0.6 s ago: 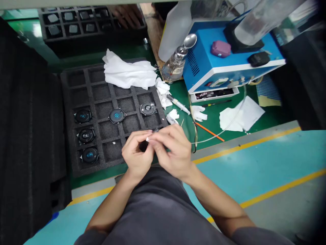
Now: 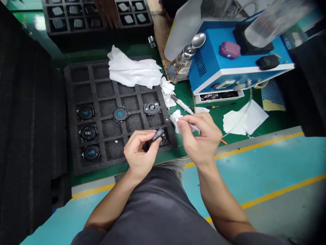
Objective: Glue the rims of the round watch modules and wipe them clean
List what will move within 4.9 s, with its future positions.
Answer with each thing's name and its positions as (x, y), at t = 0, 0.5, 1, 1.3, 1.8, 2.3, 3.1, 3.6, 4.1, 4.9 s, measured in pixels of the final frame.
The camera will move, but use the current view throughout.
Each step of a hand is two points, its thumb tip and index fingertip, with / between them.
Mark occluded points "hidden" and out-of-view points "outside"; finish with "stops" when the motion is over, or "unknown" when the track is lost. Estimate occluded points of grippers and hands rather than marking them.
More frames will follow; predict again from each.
round black watch module: (155, 137) (154, 132) (155, 132) (155, 134) (152, 134) (148, 134) (153, 134) (147, 135) (151, 134) (153, 129)
small white wipe: (193, 127) (170, 126) (172, 130) (173, 132) (175, 136) (171, 136) (162, 139) (171, 145) (165, 136) (189, 121)
left hand: (160, 138)/(156, 138) (159, 137)/(146, 136) (162, 137)/(151, 137) (162, 138)/(153, 139) (157, 138)/(143, 135) (151, 139)/(140, 134) (155, 136)/(151, 138) (151, 139)/(140, 135) (154, 139)/(145, 129) (158, 140)/(151, 121)
right hand: (180, 121)/(178, 123) (171, 123)/(169, 125) (166, 127)/(160, 131) (161, 128)/(159, 131) (179, 135)/(178, 143) (178, 134)/(174, 138) (158, 133)/(159, 138) (171, 135)/(169, 138) (167, 130)/(165, 133) (178, 118)/(176, 120)

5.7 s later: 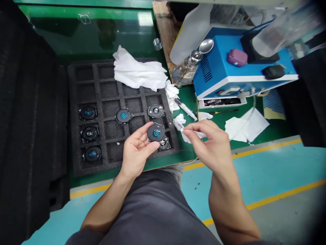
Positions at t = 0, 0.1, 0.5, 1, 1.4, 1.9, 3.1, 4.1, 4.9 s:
round black watch module: (156, 133) (156, 132) (155, 132) (157, 134) (160, 139) (162, 139) (162, 140) (156, 139) (148, 140)
small white wipe: (191, 135) (193, 136) (197, 135) (188, 127) stops
left hand: (162, 143)/(154, 123) (162, 145)/(154, 123) (161, 145)/(153, 123) (161, 144)/(154, 123) (165, 151)/(161, 131) (168, 152)/(163, 132) (172, 155)/(164, 132) (156, 137)/(157, 124) (145, 132)/(154, 130)
right hand: (187, 130)/(185, 134) (190, 130)/(189, 132) (196, 129)/(195, 131) (179, 134)/(177, 124) (167, 135)/(159, 129) (167, 134)/(158, 129) (167, 135)/(158, 130) (167, 134)/(160, 131) (155, 134)/(148, 131)

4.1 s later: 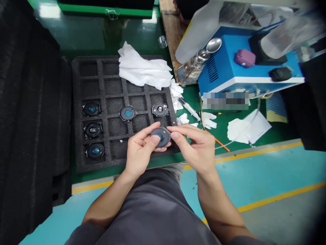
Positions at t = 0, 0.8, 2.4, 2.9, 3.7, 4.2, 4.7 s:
round black watch module: (160, 137) (152, 138) hidden hidden (155, 139) (139, 132) (90, 91)
small white wipe: (194, 125) (194, 125) hidden hidden (167, 122) (159, 150) (213, 135)
left hand: (161, 135)/(161, 123) (150, 129)/(159, 128) unknown
right hand: (172, 133)/(166, 129) (160, 132)/(154, 129) unknown

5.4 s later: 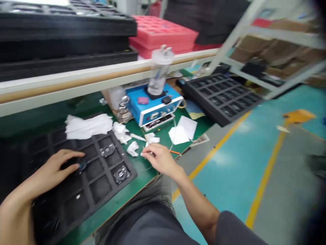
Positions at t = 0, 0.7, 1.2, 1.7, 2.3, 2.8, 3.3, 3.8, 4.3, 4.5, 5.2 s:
round black watch module: (81, 165) (81, 165) (80, 168) (95, 166) (101, 168) (108, 172) (116, 177) (112, 178) (107, 175) (106, 171) (105, 167)
crumpled white wipe: (133, 148) (133, 148) (133, 148) (133, 148) (135, 151) (136, 150) (117, 164) (121, 169) (129, 162) (135, 154) (124, 131)
left hand: (85, 160)/(88, 154) (85, 167)/(82, 157) (82, 166)/(80, 163) (96, 165)/(92, 163) (105, 168)/(99, 164) (112, 172)/(108, 165) (118, 177)/(112, 159) (117, 178)/(109, 162) (111, 174)/(103, 161) (107, 172)/(100, 160) (107, 170)/(99, 159)
right hand: (145, 153)/(144, 157) (149, 156)/(149, 158) (146, 157)/(147, 158) (153, 146)/(151, 143) (139, 155)/(138, 149) (132, 152)/(134, 152) (117, 169)/(113, 169) (119, 175)/(118, 175) (126, 158)/(128, 159) (132, 152)/(134, 152) (127, 130)/(126, 128)

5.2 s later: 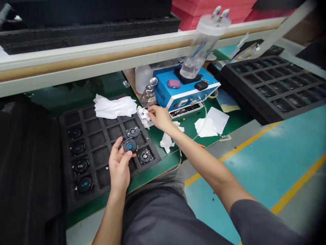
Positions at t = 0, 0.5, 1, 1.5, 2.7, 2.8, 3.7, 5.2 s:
round black watch module: (130, 146) (130, 143) (130, 143) (114, 146) (115, 149) (115, 149) (126, 149) (123, 153)
stained white wipe: (178, 126) (178, 126) (179, 125) (156, 148) (146, 159) (149, 159) (149, 140) (141, 135)
left hand: (132, 149)/(123, 137) (133, 147)/(124, 136) (132, 148)/(124, 136) (116, 151)/(110, 141) (116, 153)/(111, 144) (116, 153)/(111, 144) (129, 149)/(125, 146) (127, 151)/(121, 149)
right hand: (148, 113)/(146, 111) (184, 134)/(177, 132) (182, 120)/(179, 120) (167, 137)/(165, 140) (147, 156)/(148, 159) (149, 149)/(151, 152) (159, 138)/(159, 136) (150, 125)/(148, 128)

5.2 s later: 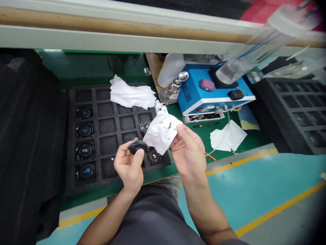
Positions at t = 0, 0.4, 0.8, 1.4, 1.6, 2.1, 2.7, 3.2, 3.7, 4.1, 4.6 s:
round black watch module: (138, 147) (145, 143) (156, 145) (151, 146) (151, 147) (152, 149) (155, 155) (151, 149) (148, 150) (153, 153) (137, 146)
stained white wipe: (162, 131) (162, 144) (175, 132) (162, 138) (161, 140) (163, 139) (160, 144) (171, 142) (159, 142) (160, 139) (162, 147)
left hand: (144, 146)/(136, 142) (152, 145)/(144, 139) (161, 148)/(155, 142) (156, 147)/(156, 140) (156, 148)/(155, 141) (157, 151)/(157, 142) (160, 156)/(162, 154) (156, 151)/(153, 144) (153, 150)/(153, 142) (158, 154)/(156, 148) (144, 147)/(138, 142)
right hand: (178, 123)/(172, 125) (173, 136)/(165, 140) (170, 143)/(168, 142) (160, 149)/(155, 149) (160, 150)/(155, 150) (162, 151)/(161, 150) (165, 150)/(165, 150) (179, 145)/(180, 143) (157, 152)/(157, 149) (165, 142)/(161, 140) (177, 139)/(172, 141)

